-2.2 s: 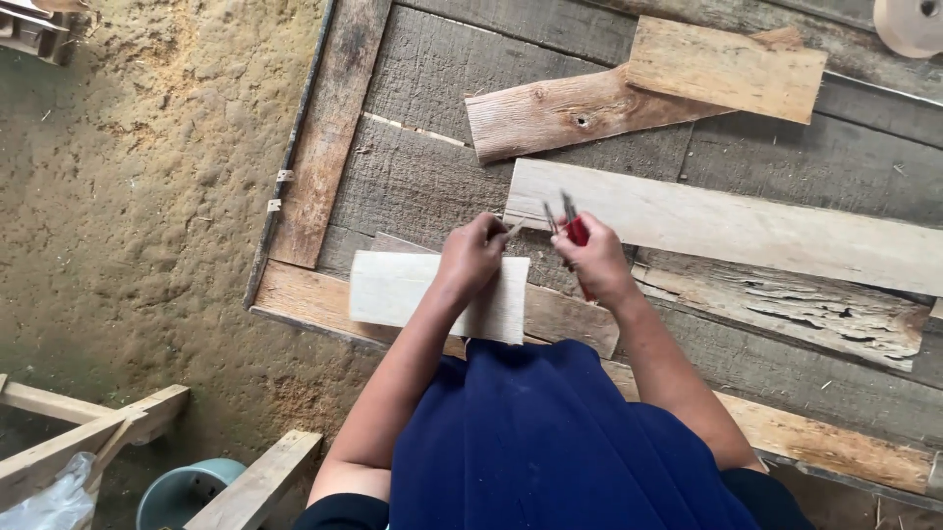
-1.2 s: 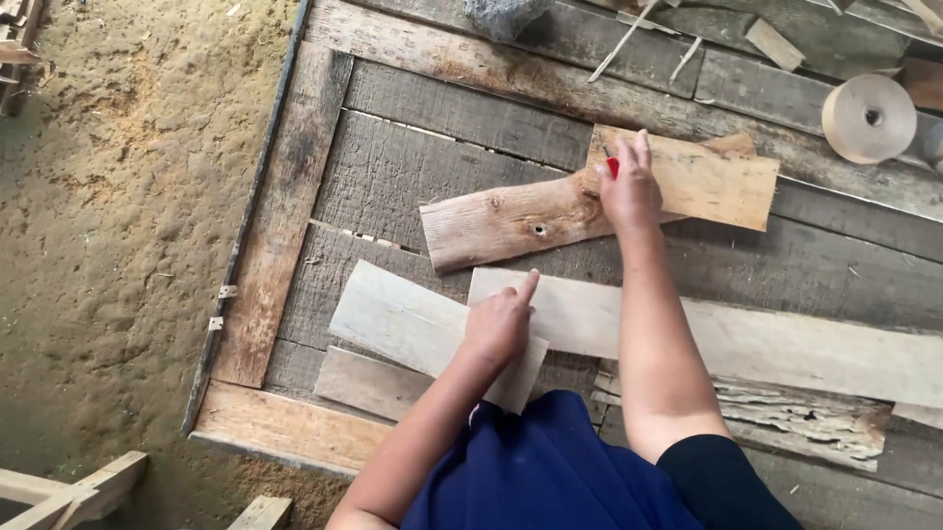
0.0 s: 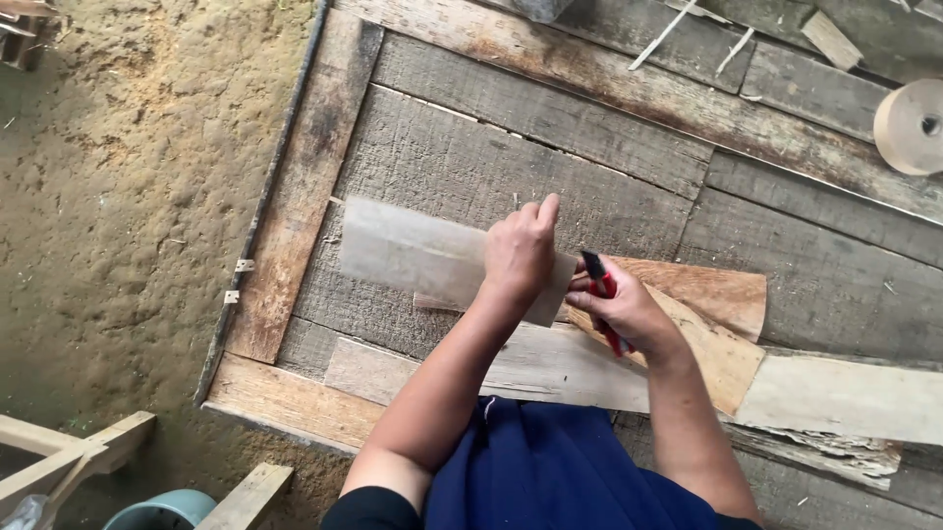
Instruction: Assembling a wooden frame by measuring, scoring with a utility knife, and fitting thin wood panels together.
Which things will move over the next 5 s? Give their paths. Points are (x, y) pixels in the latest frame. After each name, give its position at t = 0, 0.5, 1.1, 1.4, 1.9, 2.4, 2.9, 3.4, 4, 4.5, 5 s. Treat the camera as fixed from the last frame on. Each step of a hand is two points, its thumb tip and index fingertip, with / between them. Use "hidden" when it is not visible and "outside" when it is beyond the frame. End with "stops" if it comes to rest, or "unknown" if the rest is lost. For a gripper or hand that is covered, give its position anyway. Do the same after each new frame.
red utility knife: (606, 299) (609, 200) (593, 171) (588, 164) (580, 159) (576, 158) (571, 155) (582, 167) (648, 312) (613, 359) (682, 430)
short pale wood panel: (455, 262) (499, 146) (483, 119) (474, 111) (466, 109) (464, 108) (462, 110) (464, 115) stops
short tan wood panel: (670, 339) (670, 339) (670, 339) (670, 339) (670, 339) (670, 339) (670, 339) (670, 339) (666, 348) (611, 413) (577, 452)
long pale wood plank: (715, 383) (715, 383) (715, 383) (715, 383) (715, 383) (715, 383) (715, 383) (715, 383) (715, 383) (715, 383) (760, 405)
left hand: (548, 220)/(550, 198) (478, 198)/(467, 166) (470, 177)/(449, 145) (465, 171)/(441, 139) (460, 121)/(434, 88) (459, 117)/(432, 85) (458, 120)/(430, 86) (459, 124)/(430, 89) (510, 315)/(507, 268) (538, 369)/(536, 310) (483, 342)/(478, 321)
right hand: (567, 299)/(575, 270) (593, 181)/(600, 172) (575, 149)/(588, 135) (568, 148)/(581, 129) (555, 150)/(574, 125) (549, 159)/(571, 129) (547, 162)/(570, 131) (554, 164)/(579, 133) (630, 346)/(648, 293) (600, 375)/(599, 365) (671, 404)/(691, 411)

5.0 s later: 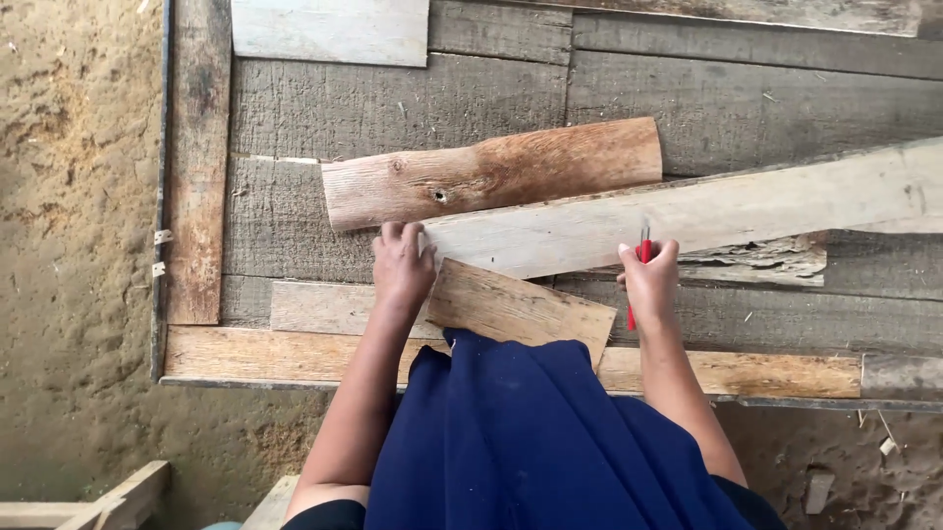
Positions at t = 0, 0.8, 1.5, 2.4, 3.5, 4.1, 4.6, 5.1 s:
red utility knife: (641, 268) (686, 267) (710, 225) (636, 267) (471, 291) (488, 291) (525, 266) (495, 294)
long pale wood plank: (693, 211) (687, 207) (672, 156) (613, 209) (559, 210) stops
narrow gray-brown wood strip: (405, 312) (405, 312) (405, 312) (405, 312) (409, 315) (398, 322) (414, 186) (419, 195)
left hand: (433, 251)/(422, 233) (467, 231)/(421, 186) (466, 258)/(454, 242) (355, 234)/(342, 209) (383, 299)/(374, 279) (376, 296)/(386, 286) (317, 248)/(324, 234) (410, 274)/(391, 219)
right hand: (624, 248)/(646, 249) (693, 233)/(698, 241) (719, 194)/(723, 194) (619, 236)/(631, 236) (468, 323)/(473, 282) (481, 316)/(479, 302) (503, 279)/(503, 266) (466, 285)/(477, 277)

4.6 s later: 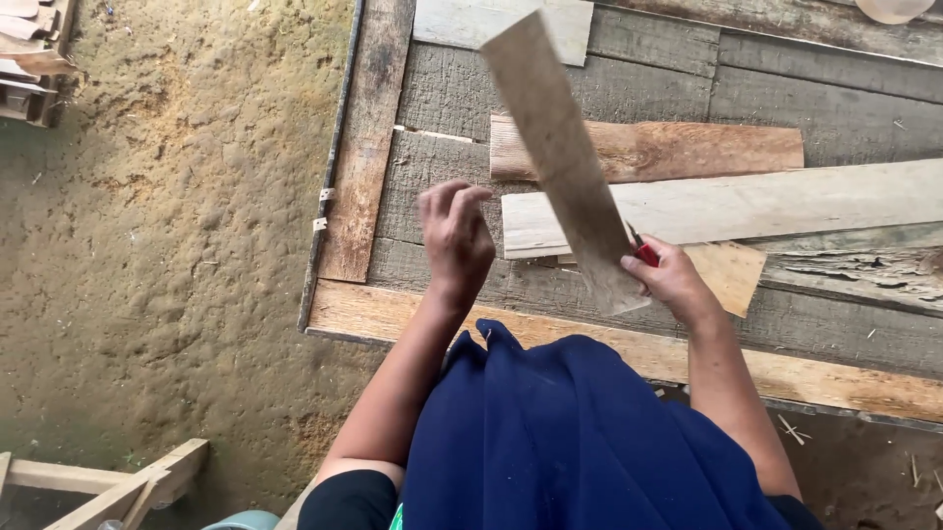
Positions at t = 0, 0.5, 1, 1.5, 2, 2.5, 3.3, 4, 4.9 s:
red utility knife: (647, 255) (612, 279) (565, 277) (604, 285) (587, 271) (597, 270) (563, 275) (548, 272) (557, 159)
narrow gray-brown wood strip: (564, 162) (568, 171) (462, 182) (566, 179) (540, 174) (551, 170) (509, 176) (484, 189) (485, 189)
left hand: (474, 205)/(490, 190) (522, 252)/(514, 197) (448, 211)/(431, 186) (500, 211)/(515, 190) (504, 214)/(515, 185) (505, 211)/(516, 186) (496, 215)/(479, 175) (472, 227)/(454, 187) (472, 225)/(453, 186)
right hand: (623, 264)/(622, 253) (585, 266)/(593, 260) (542, 265)/(544, 262) (583, 277)/(589, 252) (570, 273)/(572, 248) (578, 269)/(581, 242) (544, 274)/(545, 249) (537, 274)/(537, 255) (542, 153)/(532, 146)

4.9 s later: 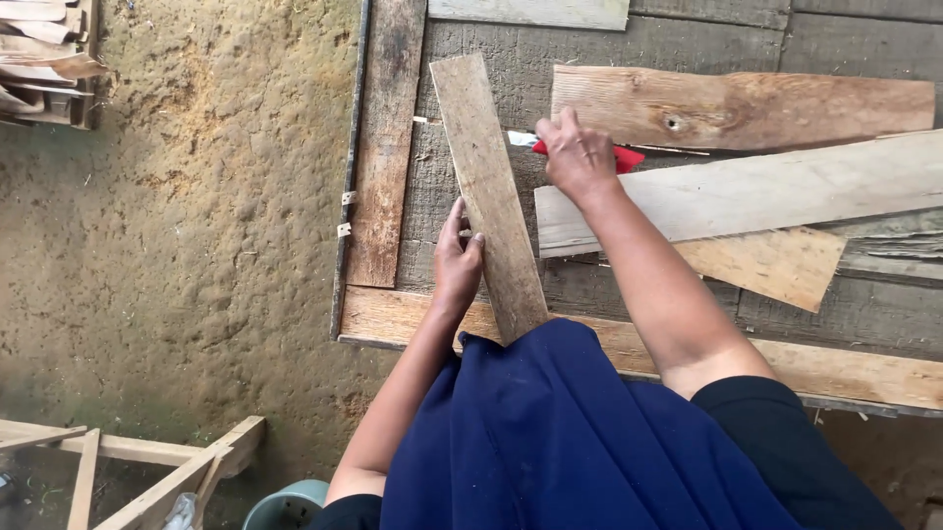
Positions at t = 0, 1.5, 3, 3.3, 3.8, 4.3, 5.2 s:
red utility knife: (578, 150) (568, 283) (558, 333) (588, 284) (555, 252) (549, 236) (576, 256)
narrow gray-brown wood strip: (491, 199) (523, 184) (514, 186) stops
left hand: (480, 236)/(458, 194) (535, 237)/(523, 193) (539, 258)/(525, 202) (527, 268)/(517, 199) (535, 273)/(519, 199) unknown
right hand: (559, 144)/(548, 136) (552, 297)/(561, 285) (519, 335)/(542, 292) (575, 289)/(585, 266) (543, 265)/(554, 233) (540, 249)/(539, 205) (564, 242)/(573, 240)

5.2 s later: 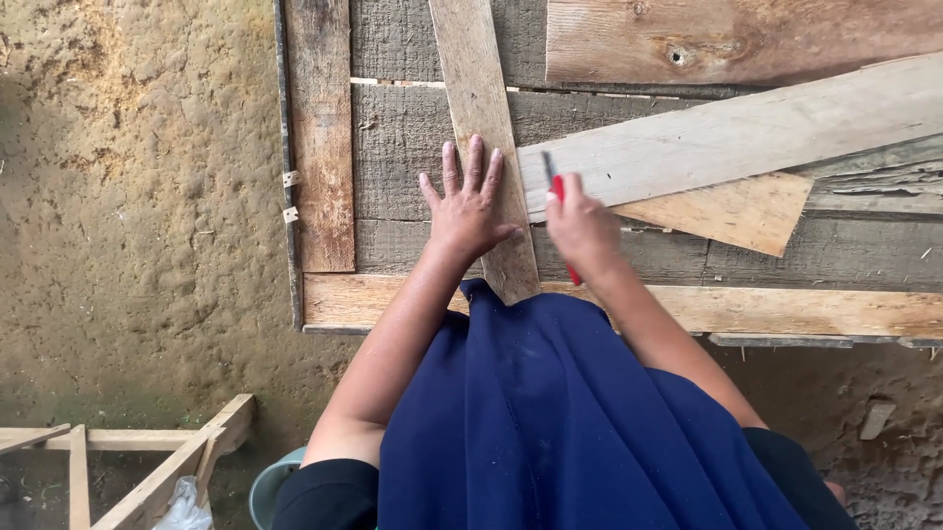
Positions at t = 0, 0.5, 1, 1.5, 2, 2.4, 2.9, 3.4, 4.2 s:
red utility knife: (561, 209) (534, 201) (535, 194) (537, 198) (542, 202) (544, 203) (602, 201) (559, 211) (540, 196)
left hand: (518, 230)/(497, 151) (510, 221)/(504, 153) (513, 204)/(504, 150) (496, 202)/(506, 145) (517, 220)/(504, 147) (515, 221)/(510, 153) (515, 217)/(516, 156) (522, 221)/(520, 178) (512, 224)/(517, 179)
right hand: (548, 195)/(557, 192) (523, 191)/(535, 186) (525, 182)/(536, 176) (530, 186)/(541, 182) (525, 181)/(535, 178) (530, 180)/(528, 185) (591, 168)/(586, 165) (552, 191)/(557, 189) (527, 178)/(538, 172)

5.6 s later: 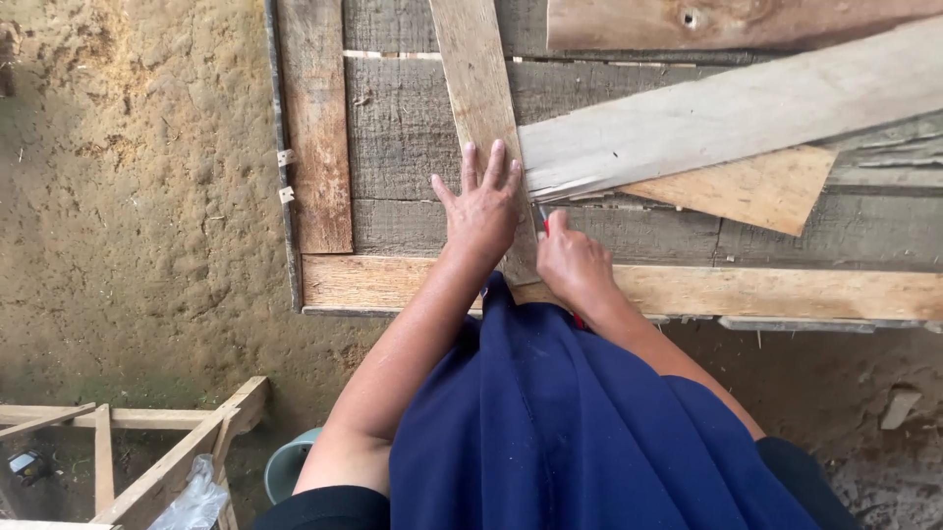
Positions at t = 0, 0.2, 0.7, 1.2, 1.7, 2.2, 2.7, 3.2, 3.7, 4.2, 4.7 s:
red utility knife: (554, 247) (547, 199) (536, 182) (541, 222) (540, 240) (539, 181) (538, 204) (542, 233) (551, 231) (537, 180) (540, 220)
right hand: (543, 237)/(557, 227) (541, 180)/(549, 174) (522, 166)/(537, 161) (534, 211)/(547, 206) (536, 242)/(551, 228) (536, 163)/(540, 158) (527, 189)/(539, 182) (533, 223)/(547, 215) (540, 223)/(555, 220) (519, 159)/(536, 158) (531, 206)/(543, 204)

